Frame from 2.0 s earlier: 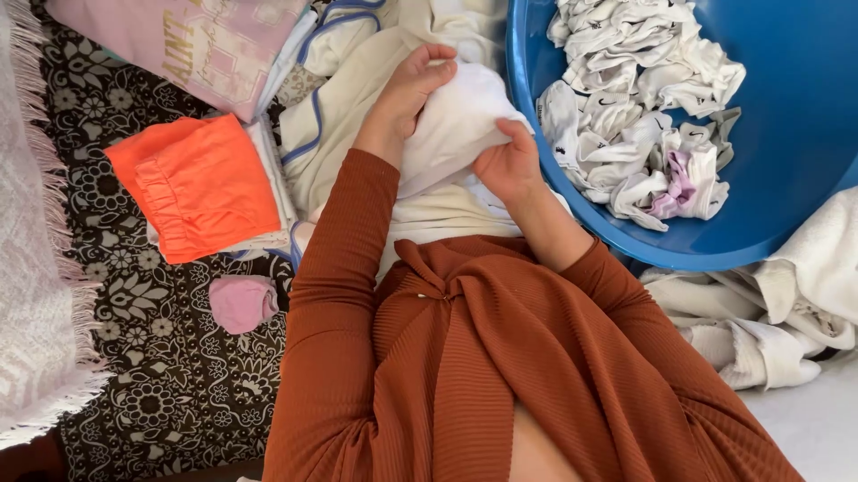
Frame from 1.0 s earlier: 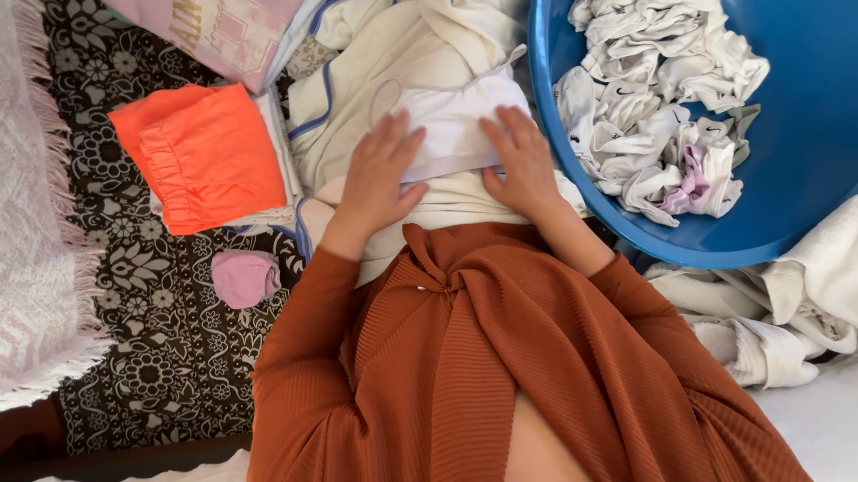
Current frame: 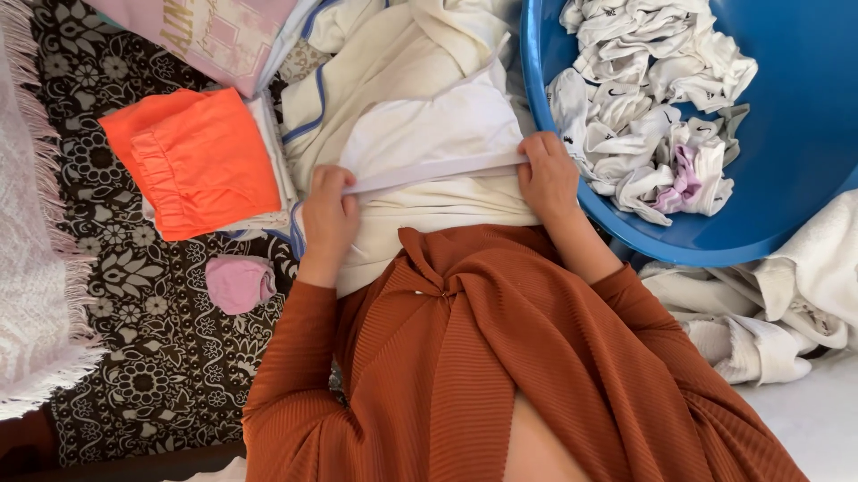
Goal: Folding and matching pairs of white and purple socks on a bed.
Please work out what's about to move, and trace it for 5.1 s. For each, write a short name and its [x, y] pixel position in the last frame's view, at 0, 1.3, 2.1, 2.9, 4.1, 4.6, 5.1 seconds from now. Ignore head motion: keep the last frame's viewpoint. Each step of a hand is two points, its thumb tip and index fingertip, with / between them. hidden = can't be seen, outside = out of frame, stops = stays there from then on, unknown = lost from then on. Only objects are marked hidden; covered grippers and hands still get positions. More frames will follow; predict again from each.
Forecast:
white bra with thin straps: [436, 137] [455, 98] [467, 143] [501, 55] [445, 117] [447, 125] [443, 125]
left hand: [343, 195]/[346, 185] [342, 76]/[346, 73] [469, 116]/[460, 97] [395, 115]/[401, 114] [424, 116]/[411, 106] [420, 118]/[405, 101] [414, 117]/[400, 116]
right hand: [528, 162]/[525, 149] [562, 58]/[565, 64] [473, 94]/[489, 92] outside [454, 142]/[446, 128] [454, 101]/[474, 76] [458, 106]/[454, 103]

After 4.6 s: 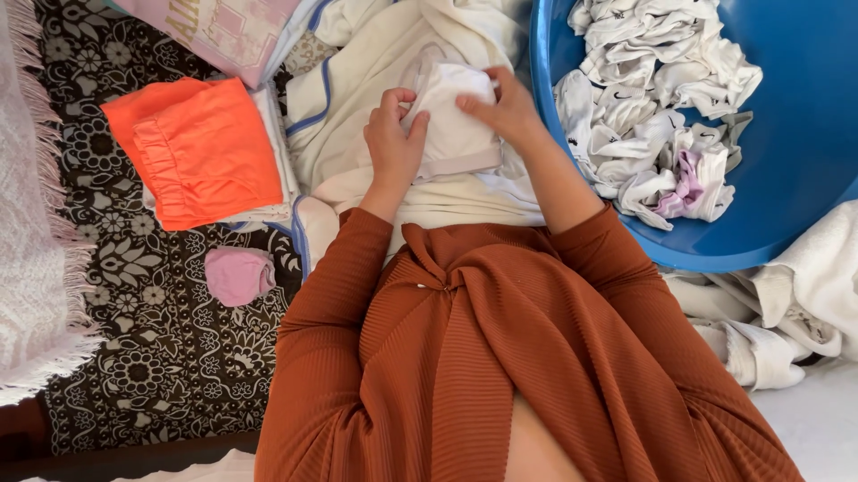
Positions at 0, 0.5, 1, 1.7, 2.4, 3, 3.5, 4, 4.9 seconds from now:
white bra with thin straps: [453, 123] [449, 123] [467, 126] [474, 130] [477, 146] [494, 183] [465, 136] [470, 138] [467, 147]
left hand: [426, 116]/[412, 98] [419, 114]/[406, 112] [444, 142]/[417, 140] [432, 162]/[429, 156] [435, 161]/[430, 153] [458, 191]/[485, 171] [426, 139]/[441, 102] [456, 149]/[457, 118] [432, 112]/[451, 117]
right hand: [460, 99]/[481, 75] [465, 105]/[460, 101] [490, 132]/[469, 98] [525, 155]/[522, 111] [505, 168]/[511, 157] [511, 52]/[510, 67] [506, 106]/[494, 87] [488, 134]/[486, 104] [511, 94]/[501, 127]

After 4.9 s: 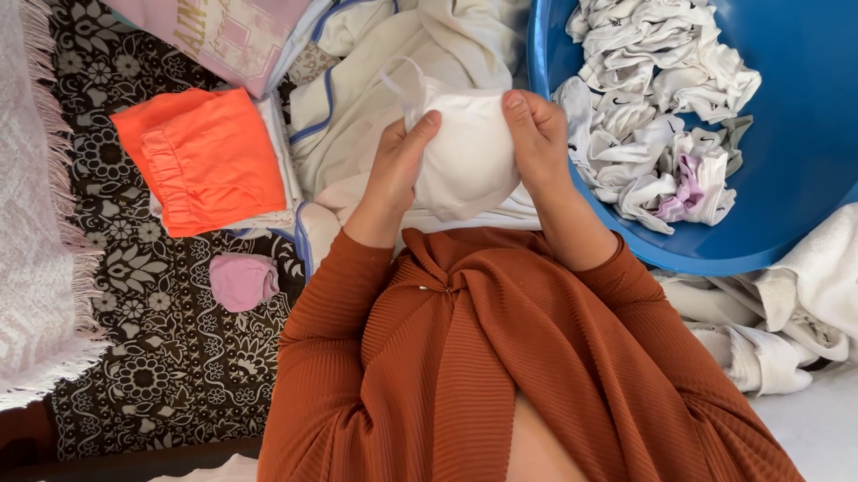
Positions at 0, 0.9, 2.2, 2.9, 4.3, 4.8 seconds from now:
white bra with thin straps: [465, 147] [431, 154] [236, 252] [249, 269] stops
purple sock: [684, 187] [684, 187] [684, 187] [684, 187] [627, 73] [629, 68]
left hand: [431, 114]/[449, 119] [387, 122]/[398, 124] [238, 272]/[219, 274] [255, 209]/[211, 194] [488, 110]/[501, 91] [487, 112]/[500, 94]
right hand: [508, 95]/[499, 128] [439, 175]/[448, 143] [441, 154]/[433, 139] [558, 107]/[561, 104] [675, 82]/[686, 57] [663, 129]/[658, 139]

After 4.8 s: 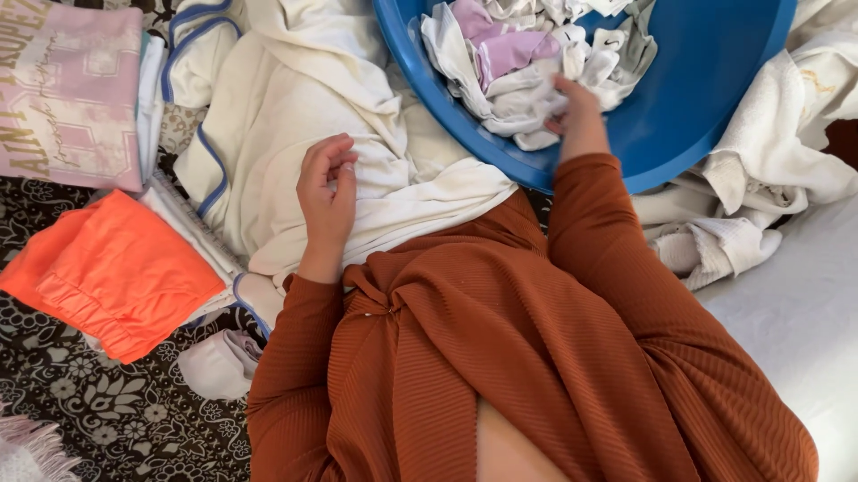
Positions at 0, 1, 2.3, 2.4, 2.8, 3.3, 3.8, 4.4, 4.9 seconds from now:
small white Nike sock: hidden hidden [220, 220] [212, 230] [189, 253] [251, 239] [261, 260] stops
white Nike ankle sock: hidden hidden [329, 214] [327, 217] [341, 201] [421, 156] [414, 155] [410, 247] [410, 247]
white Nike crew sock: hidden [516, 88] [343, 125] [343, 125] [343, 125] [343, 125] [343, 125] [355, 135] [399, 119]
left hand: [347, 165]/[350, 143] [348, 166]/[350, 143] [250, 190]/[271, 147] [241, 201]/[269, 145] [235, 217]/[249, 145] [274, 189]/[280, 161] [274, 204]/[242, 181] [375, 239]/[383, 221] [330, 183]/[323, 156]
right hand: [557, 75]/[559, 82] [506, 109]/[530, 78] [397, 131]/[396, 125] [388, 150]/[389, 140] [389, 195]/[381, 177] [468, 125]/[452, 129] [463, 134]/[444, 137] [359, 152]/[347, 113] [445, 96]/[455, 75]

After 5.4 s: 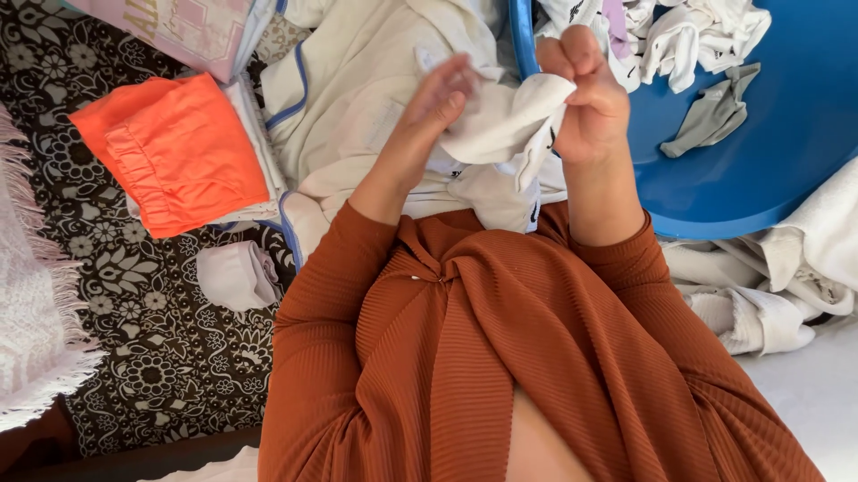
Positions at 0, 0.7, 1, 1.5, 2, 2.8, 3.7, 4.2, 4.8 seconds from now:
white Nike ankle sock: [503, 195] [503, 195] [503, 195] [503, 195] [503, 133] [452, 69] [431, 46] stops
white Nike crew sock: [512, 120] [487, 142] [489, 119] [466, 45] [524, 56] stops
white Nike crew sock: [436, 67] [436, 67] [436, 67] [436, 67] [436, 67] [436, 67] [474, 115] [487, 115] [468, 79]
left hand: [458, 99]/[465, 60] [476, 133]/[492, 100] [462, 125]/[474, 94] [398, 49]/[392, 16] [476, 142]/[484, 121] [380, 85]/[367, 20] [382, 69]/[376, 44] [448, 106]/[456, 83] [386, 85]/[395, 86]
right hand: [569, 93]/[589, 68] [507, 134]/[500, 89] [521, 101]/[505, 65] [544, 56]/[543, 36] [541, 157]/[532, 135] [531, 49]/[535, 39] [495, 133]/[498, 128] [502, 133]/[483, 93] [580, 40]/[562, 42]

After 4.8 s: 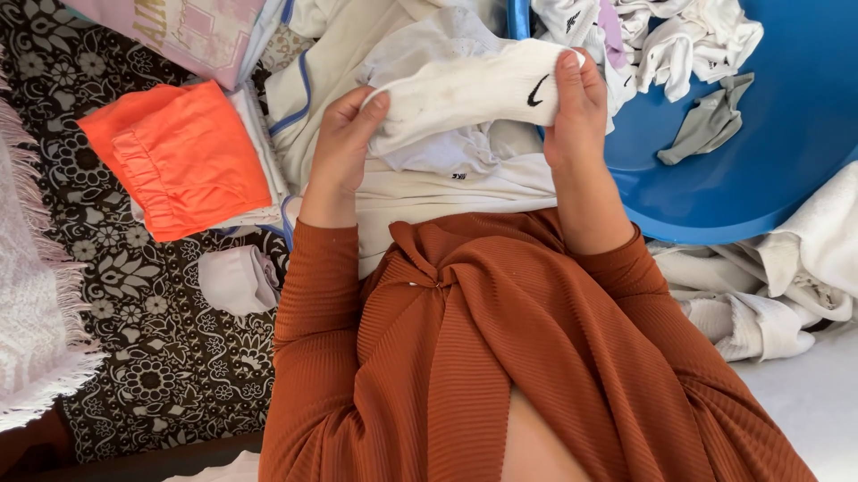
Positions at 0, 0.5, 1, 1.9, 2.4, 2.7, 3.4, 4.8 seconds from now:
small white Nike sock: [440, 153] [440, 153] [440, 153] [333, 131] [446, 124] [474, 152] stops
white Nike crew sock: [463, 94] [438, 70] [432, 46] stops
white sock with triangular black logo: hidden hidden hidden hidden hidden [553, 21] [490, 102] [429, 138]
left hand: [385, 99]/[394, 100] [303, 61]/[336, 52] [369, 62]/[364, 47] [310, 134]/[318, 108] [477, 168]/[466, 155] [465, 115]/[463, 75] [415, 107]/[429, 108] [371, 136]/[369, 133]
right hand: [572, 55]/[555, 57] [571, 29]/[552, 48] [521, 41]/[538, 12] [546, 98]/[543, 95] [576, 32]/[576, 22] [595, 6]/[603, 2] [593, 58]/[593, 12] [525, 123]/[525, 106]

